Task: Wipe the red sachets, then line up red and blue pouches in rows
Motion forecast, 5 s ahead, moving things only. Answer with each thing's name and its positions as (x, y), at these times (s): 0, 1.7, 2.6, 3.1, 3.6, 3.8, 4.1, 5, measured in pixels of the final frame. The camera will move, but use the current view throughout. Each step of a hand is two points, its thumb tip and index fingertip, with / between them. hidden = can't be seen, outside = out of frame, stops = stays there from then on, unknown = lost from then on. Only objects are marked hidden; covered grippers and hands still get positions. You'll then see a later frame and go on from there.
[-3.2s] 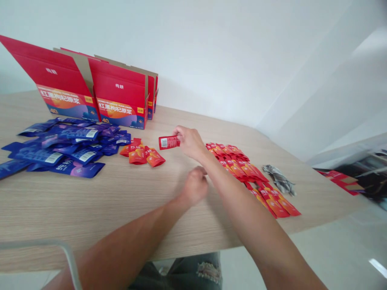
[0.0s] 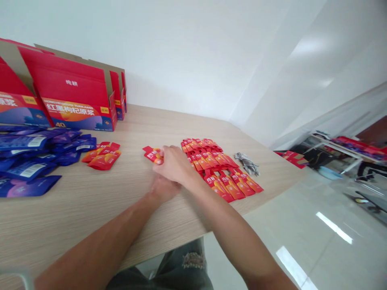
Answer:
red sachet: (105, 160) hidden (147, 154) (242, 178) (237, 183) stops
left hand: (178, 179)/(183, 174) (185, 187)/(185, 184) (183, 185)/(186, 178) (183, 183)/(186, 178) (183, 183)/(186, 178) (183, 184)/(186, 178) (183, 184)/(186, 179) (186, 188)/(185, 183)

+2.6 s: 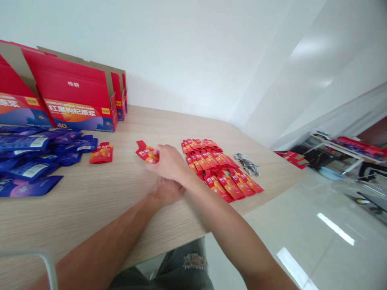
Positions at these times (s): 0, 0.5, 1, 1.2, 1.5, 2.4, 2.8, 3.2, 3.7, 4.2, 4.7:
red sachet: (148, 154) (242, 178) (237, 183) (237, 183) (236, 183) (238, 185) (238, 185) (238, 185) (238, 185) (238, 185) hidden
red sachet: (102, 155) (102, 155) (102, 155) (102, 155) (102, 155) (100, 150) (125, 155) (248, 164) (245, 180) (245, 178) (248, 185)
right hand: (148, 165)/(153, 158) (240, 182)/(243, 181) (236, 184)/(238, 183) (235, 183)/(237, 184) (235, 182)/(237, 182) (88, 158)/(105, 147) (129, 166)/(133, 163) (250, 172)/(251, 169) (247, 184)/(247, 184) (244, 179)/(245, 176) (141, 193)/(145, 175)

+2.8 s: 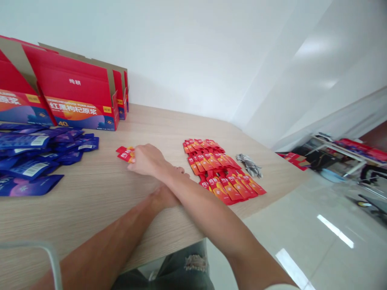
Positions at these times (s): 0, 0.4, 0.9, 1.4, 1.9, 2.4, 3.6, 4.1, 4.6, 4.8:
red sachet: (126, 155) (251, 165) (247, 181) (247, 179) (250, 186) stops
blue pouch: hidden hidden hidden hidden (63, 151) (77, 142) (150, 147) (161, 148) (170, 149) (170, 149)
right hand: (130, 166)/(134, 163) (253, 173)/(254, 170) (250, 186)/(250, 185) (247, 181)/(248, 177) (143, 194)/(147, 176) (114, 195)/(118, 174) (145, 163)/(146, 154) (137, 162)/(135, 148) (142, 156)/(150, 143) (140, 156)/(148, 146)

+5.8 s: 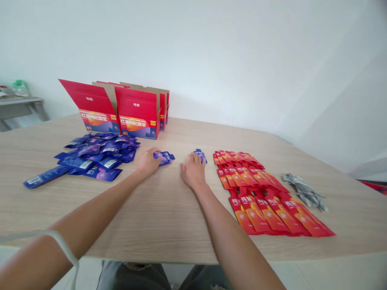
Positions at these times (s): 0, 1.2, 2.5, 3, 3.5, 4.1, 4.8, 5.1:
blue pouch: (164, 158) (189, 152) (193, 154) stops
blue pouch: hidden hidden hidden (117, 133) (148, 143) (179, 154) (184, 153) (182, 153)
left hand: (161, 158)/(160, 150) (191, 166)/(198, 158) (135, 139)/(130, 133) (117, 133)/(114, 137) unknown
right hand: (183, 165)/(187, 157) (193, 163)/(198, 151) (174, 168)/(182, 153) (175, 175)/(180, 158) (175, 175)/(182, 159) (184, 161)/(191, 155) (185, 160)/(194, 153) (187, 160)/(197, 153)

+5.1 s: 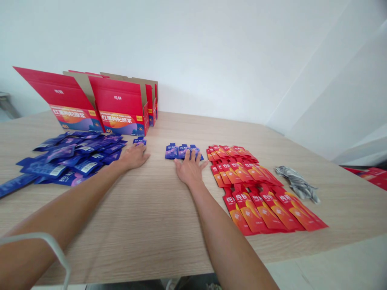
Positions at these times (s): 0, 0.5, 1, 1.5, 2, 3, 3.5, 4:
blue pouch: (140, 143) (153, 149) (160, 150) (161, 149) (162, 148) (162, 152) stops
left hand: (149, 153)/(146, 150) (164, 165)/(166, 155) (167, 165)/(171, 159) (168, 164)/(171, 154) (167, 160)/(173, 154) (157, 158)/(163, 150) (112, 148)/(106, 145) unknown

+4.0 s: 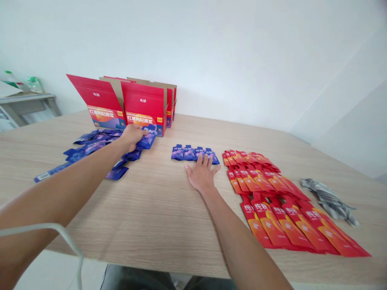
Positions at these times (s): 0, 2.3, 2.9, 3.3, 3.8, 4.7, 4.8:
blue pouch: hidden (157, 156) (208, 179) (219, 176) stops
right hand: (188, 164)/(200, 155) (179, 170)/(188, 154) (210, 196)/(208, 188) (220, 194)/(218, 185) (225, 195)/(218, 181) (214, 199)/(207, 186) (214, 199)/(207, 185)

